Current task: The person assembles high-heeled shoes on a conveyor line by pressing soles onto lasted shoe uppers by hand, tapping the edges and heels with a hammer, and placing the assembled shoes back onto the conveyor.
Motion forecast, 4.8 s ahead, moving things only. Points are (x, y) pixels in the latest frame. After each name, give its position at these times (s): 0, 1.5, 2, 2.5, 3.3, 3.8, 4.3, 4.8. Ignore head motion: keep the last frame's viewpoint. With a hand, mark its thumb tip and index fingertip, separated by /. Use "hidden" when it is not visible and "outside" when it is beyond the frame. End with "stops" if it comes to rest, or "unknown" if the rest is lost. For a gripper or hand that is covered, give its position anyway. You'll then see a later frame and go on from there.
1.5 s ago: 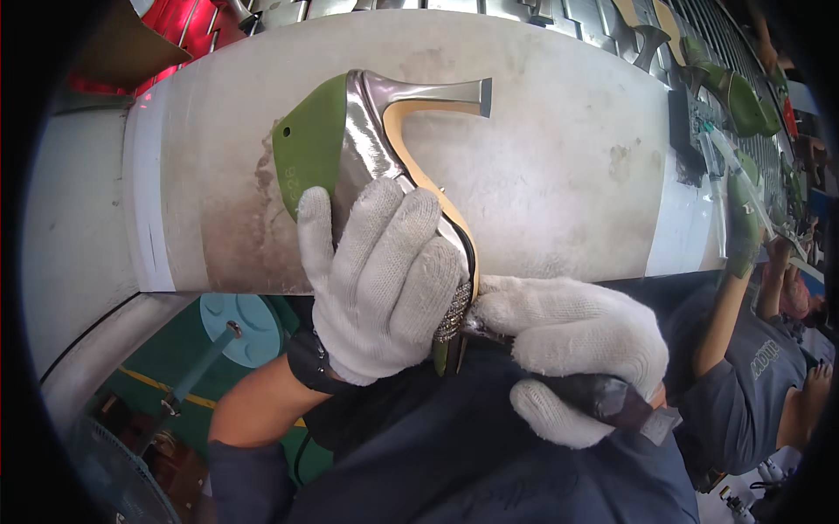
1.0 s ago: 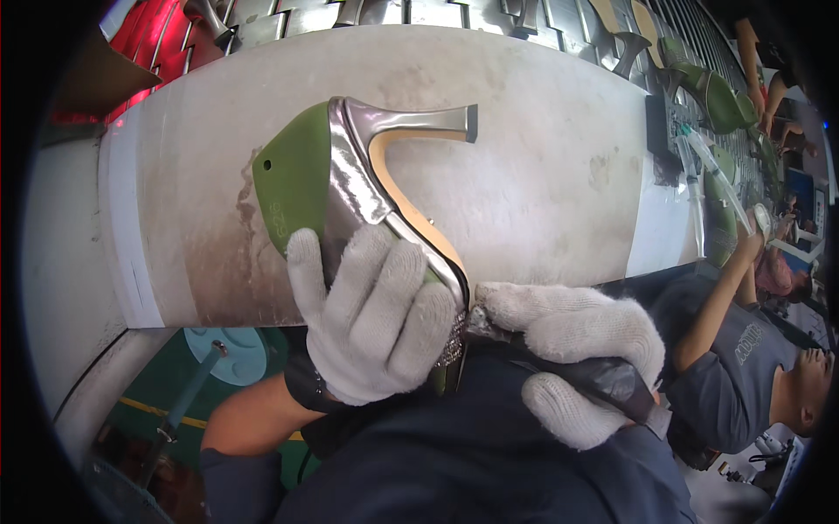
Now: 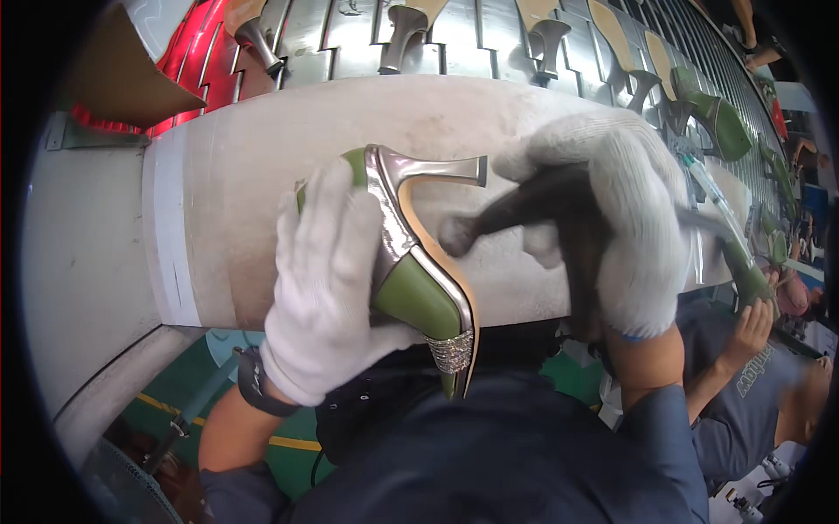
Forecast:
black cobbler's hammer: (570, 210) (706, 318) (692, 360) (579, 173) (569, 173) stops
silver high-heeled shoe on green last: (397, 255) (399, 233) (380, 228) (248, 192) outside stops
tan sole with silver heel: (662, 72) (662, 72) (662, 72) (662, 72) (662, 72) (672, 44) outside (693, 50)
left hand: (407, 308)/(382, 191) (408, 296)/(452, 241) (413, 289)/(438, 238) (172, 243)/(281, 152) (367, 284)/(353, 243) (364, 299)/(345, 267) (350, 311)/(335, 293) (352, 291)/(333, 249)
right hand: (571, 136)/(516, 142) (735, 326)/(708, 275) (598, 341)/(535, 302) (503, 265)/(531, 173) outside (658, 57)/(665, 60) outside outside/(686, 10)

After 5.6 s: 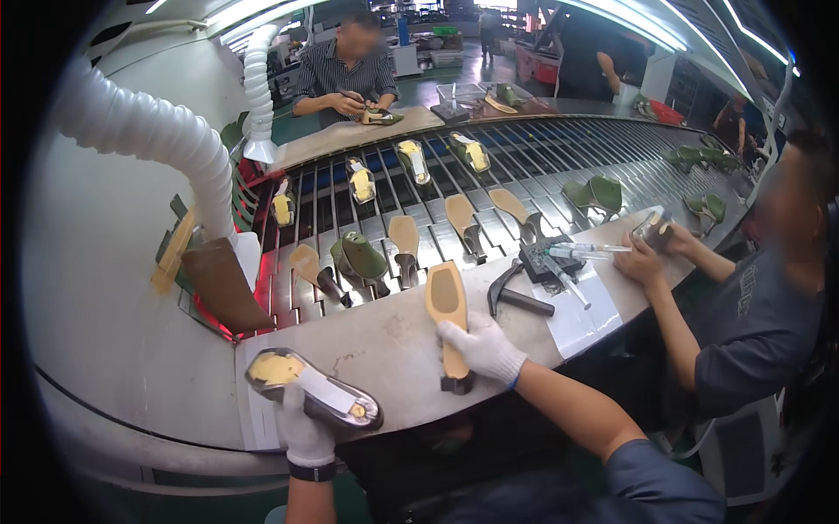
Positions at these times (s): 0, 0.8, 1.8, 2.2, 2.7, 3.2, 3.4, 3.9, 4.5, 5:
silver shoe upper on green last: (315, 389) (329, 398) (351, 357) (371, 372) (349, 393) (344, 396) (343, 402) (344, 442) (347, 392) (305, 373)
tan sole with silver heel: (448, 314) (388, 323) (478, 398) (417, 428) (391, 429) (388, 428) (408, 439) (399, 469) (366, 380) (347, 398)
left hand: (289, 382)/(296, 362) (302, 397)/(312, 370) (352, 377)/(331, 318) (364, 371)/(346, 325) (377, 458)/(353, 366) (367, 451)/(354, 369) (306, 419)/(351, 380) (345, 423)/(344, 419) (282, 327)/(339, 299) (277, 383)/(306, 335)
right hand: (440, 325)/(438, 330) (397, 323)/(402, 351) (479, 418)/(470, 416) (422, 445)/(403, 444) (409, 447)/(406, 460) (407, 447)/(404, 463) (405, 452)/(403, 467) (388, 491)/(397, 486) (393, 376)/(380, 389) (373, 408)/(371, 420)

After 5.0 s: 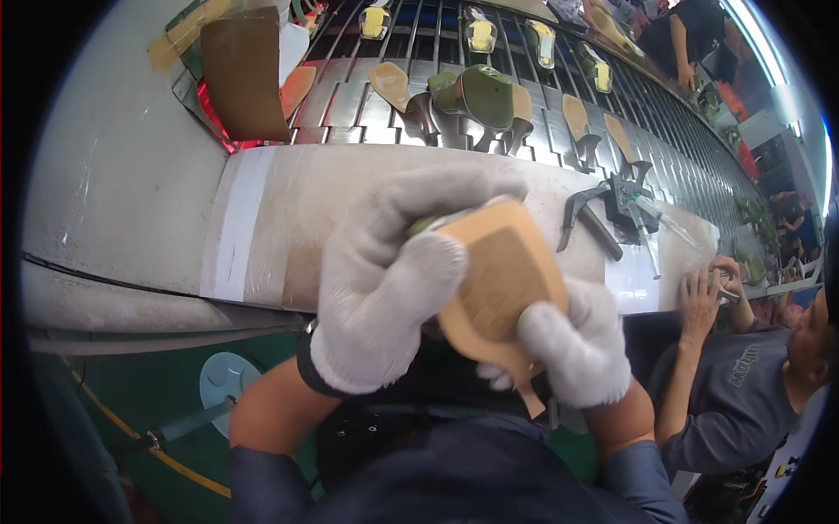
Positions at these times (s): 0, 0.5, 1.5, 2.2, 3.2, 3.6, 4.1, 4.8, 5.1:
silver shoe upper on green last: (433, 229) (396, 316) (358, 288) (461, 252) (330, 234) (324, 235) (342, 250) (354, 248) (378, 250)
tan sole with silver heel: (502, 291) (365, 375) (314, 332) (496, 277) (344, 288) (337, 287) (366, 268) (379, 251) (407, 249)
left hand: (452, 251)/(478, 173) (327, 294)/(330, 266) (276, 252)/(262, 238) (328, 191)/(385, 184) (248, 209)/(368, 204) (250, 211)/(362, 203) (319, 120)/(388, 155) (359, 118)/(396, 150) (389, 133)/(412, 141)
right hand: (516, 311)/(481, 318) (399, 413)/(403, 383) (358, 357)/(398, 350) (550, 212)/(542, 149) (386, 318)/(350, 265) (377, 309)/(340, 255) (367, 226)/(351, 192) (374, 205)/(369, 170) (401, 197)/(411, 167)

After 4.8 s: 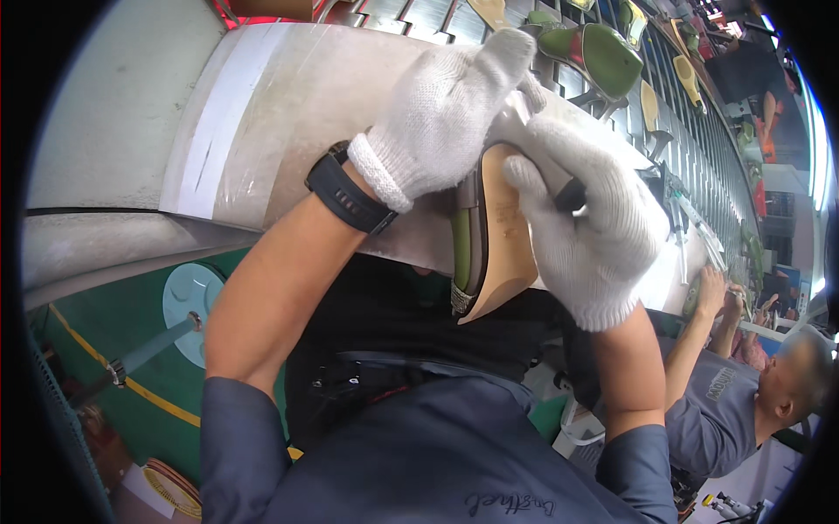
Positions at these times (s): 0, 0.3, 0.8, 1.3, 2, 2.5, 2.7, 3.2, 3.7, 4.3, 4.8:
black cobbler's hammer: (638, 190) (638, 190) (638, 190) (638, 190) (638, 190) (638, 190) (638, 190) (638, 190) (638, 190) (625, 189) (672, 236)
silver shoe upper on green last: (468, 216) (477, 217) (480, 218) (485, 217) (477, 204) (495, 204) (492, 206) (481, 208) (472, 190) (503, 184) (526, 187)
tan sole with silver heel: (505, 229) (516, 224) (517, 223) (523, 224) (511, 221) (499, 250) (494, 253) (473, 261) (473, 274) (530, 216) (549, 206)
left hand: (530, 53)/(532, 103) (535, 82)/(543, 96) (542, 69)/(542, 91) (545, 77)/(552, 100) (526, 104)/(510, 91) (461, 291)/(467, 192) (462, 295)/(470, 194) (476, 300)/(489, 214) (490, 285)/(486, 209) (503, 219)/(507, 137) (523, 220)/(566, 113)
right hand: (510, 168)/(532, 126) (522, 160)/(534, 126) (488, 171)/(487, 136) (509, 191)/(508, 132) (513, 163)/(509, 141) (526, 252)/(545, 153) (525, 244)/(538, 165) (491, 269)/(520, 175) (495, 236)/(503, 154) (628, 199)/(638, 169) (646, 222)/(630, 181)

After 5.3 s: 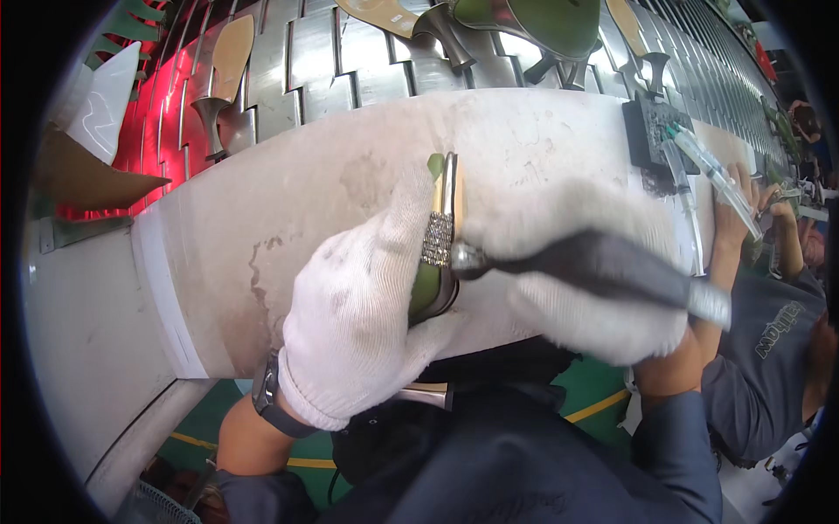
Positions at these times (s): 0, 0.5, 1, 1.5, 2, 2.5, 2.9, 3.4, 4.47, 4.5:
black cobbler's hammer: (590, 265) (591, 131) (538, 368) (494, 401) (465, 414) (458, 425) (599, 285) outside (550, 432) (549, 438)
silver shoe upper on green last: (430, 275) (432, 274) (433, 271) (400, 282) (411, 278) (409, 274) (400, 255) (420, 450) (348, 325) (347, 324)
tan sole with silver heel: (455, 249) (460, 252) (462, 256) (440, 297) (432, 318) (432, 315) (436, 279) (466, 441) (409, 342) (412, 341)
left hand: (435, 301)/(422, 164) (434, 303)/(421, 165) (444, 291)/(426, 163) (407, 317)/(391, 186) (394, 302)/(389, 219) (378, 280)/(384, 210) (464, 271)/(399, 152) (525, 428)/(515, 437) (406, 350)/(385, 354) (405, 353)/(383, 358)
right hand: (528, 280)/(488, 225) (510, 140)/(485, 117) (489, 340)/(474, 315) (447, 367)/(444, 347) (437, 391)/(421, 366) (414, 392)/(399, 379) (550, 268)/(526, 230) outside (499, 442)/(496, 398) (498, 448)/(494, 406)

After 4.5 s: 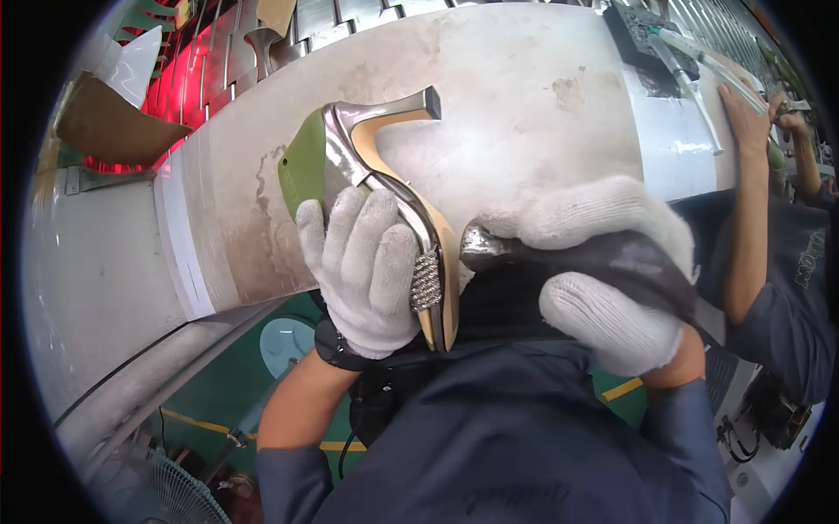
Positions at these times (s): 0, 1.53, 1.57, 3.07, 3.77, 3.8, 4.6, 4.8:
black cobbler's hammer: (600, 262) (538, 141) (535, 134) (635, 266) (550, 214) (528, 190) (497, 135) (497, 135)
silver shoe upper on green last: (361, 200) (376, 212) (377, 211) (350, 199) (335, 184) (329, 183) outside outside
tan sole with silver heel: (430, 217) (410, 196) (411, 194) (402, 203) (385, 186) (385, 192) hidden hidden
left hand: (425, 246)/(396, 222) (444, 259)/(430, 258) (447, 259)/(431, 255) (430, 249)/(398, 234) (441, 256)/(354, 214) (437, 264)/(334, 216) (358, 125)/(359, 89) (410, 81)/(397, 55)
right hand: (537, 304)/(523, 235) (474, 180)/(450, 153) (467, 172)/(446, 147) (645, 295)/(609, 197) (487, 215)/(457, 182) (495, 176)/(466, 139) outside outside

